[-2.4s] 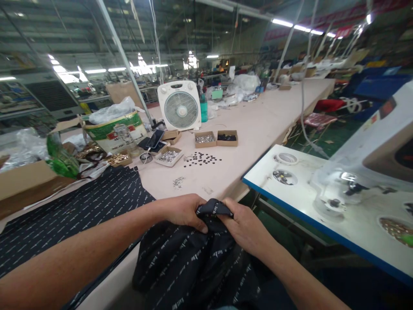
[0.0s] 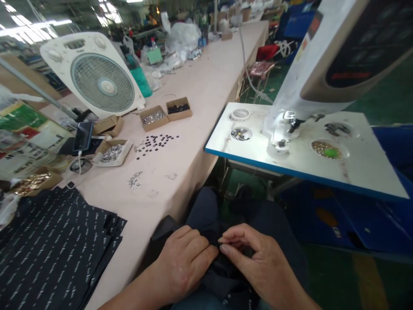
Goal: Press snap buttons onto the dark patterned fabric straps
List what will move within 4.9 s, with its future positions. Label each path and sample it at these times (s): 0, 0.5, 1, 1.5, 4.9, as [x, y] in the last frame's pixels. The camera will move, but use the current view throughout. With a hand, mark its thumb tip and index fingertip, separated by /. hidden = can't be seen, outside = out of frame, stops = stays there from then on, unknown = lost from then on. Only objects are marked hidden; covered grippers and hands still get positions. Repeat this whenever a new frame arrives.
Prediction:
dark patterned fabric piece: [219, 274] [223, 284] [220, 285] [222, 260] hidden
black snap button cap: [219, 244] [226, 254] [221, 251] hidden hidden
left hand: [210, 261]/[217, 255] [216, 270]/[223, 265] [210, 263]/[219, 261] [213, 258]/[215, 258] unknown
right hand: [224, 246]/[221, 242] [234, 255]/[227, 250] [241, 260]/[222, 254] [238, 261]/[214, 238] [290, 135]/[300, 136]

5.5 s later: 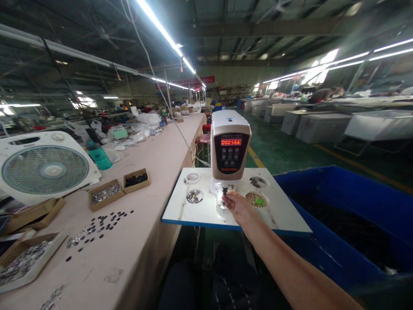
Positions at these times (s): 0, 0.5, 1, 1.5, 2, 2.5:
dark patterned fabric piece: hidden [214, 276] [220, 270] [225, 232] stops
right hand: [226, 193]/[229, 192] outside/[203, 252] [229, 245]/[230, 250] [227, 202]/[228, 207] [227, 194]/[228, 200] [227, 195]/[226, 198]

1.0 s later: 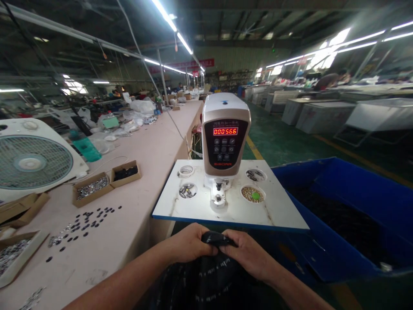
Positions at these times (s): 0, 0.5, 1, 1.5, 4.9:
dark patterned fabric piece: [210, 274] [218, 231] [220, 226] [222, 227] [369, 201]
left hand: [215, 254]/[208, 252] [221, 206]/[220, 208] [218, 196]/[217, 198] [216, 195]/[212, 197] unknown
right hand: [221, 246]/[222, 250] [222, 198]/[222, 203] [222, 189]/[223, 195] [222, 190]/[221, 193] [364, 220]/[360, 211]

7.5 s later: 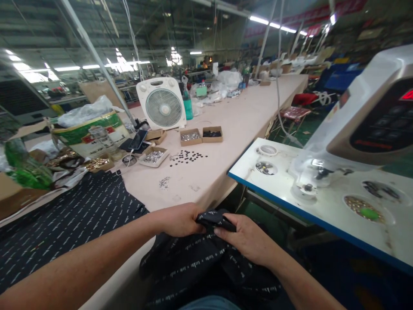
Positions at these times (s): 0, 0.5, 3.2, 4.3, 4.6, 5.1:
dark patterned fabric piece: [203, 258] [207, 248] hidden [230, 309] [229, 309] [237, 297]
black snap button cap: hidden hidden [207, 159] [235, 278] [236, 279] hidden
left hand: [202, 232]/[203, 235] [212, 234]/[216, 230] unknown
right hand: [217, 230]/[216, 234] [219, 218]/[218, 221] [209, 160]/[209, 163] [240, 281]/[238, 271] [243, 285]/[235, 278] outside/[232, 260]

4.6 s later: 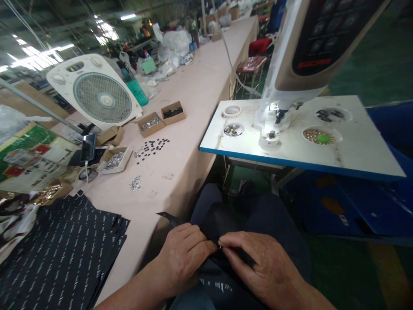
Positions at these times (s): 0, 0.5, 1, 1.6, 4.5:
dark patterned fabric piece: [218, 276] [225, 260] [223, 245] [221, 247] hidden
left hand: [207, 256]/[216, 251] [210, 254]/[214, 252] [223, 261]/[216, 255] [225, 253]/[222, 248] unknown
right hand: [227, 248]/[218, 247] [231, 289]/[214, 231] [233, 255]/[213, 230] [227, 238]/[220, 226] [141, 174]/[142, 177]

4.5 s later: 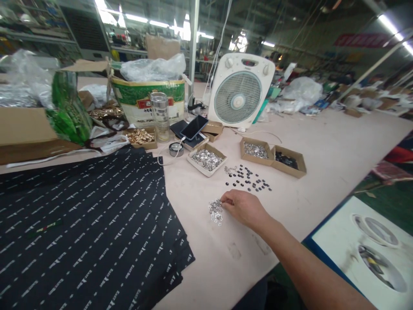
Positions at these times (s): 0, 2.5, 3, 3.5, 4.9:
silver snap button part: [220, 202] outside outside hidden hidden
right hand: [225, 203]/[223, 205] outside outside outside outside

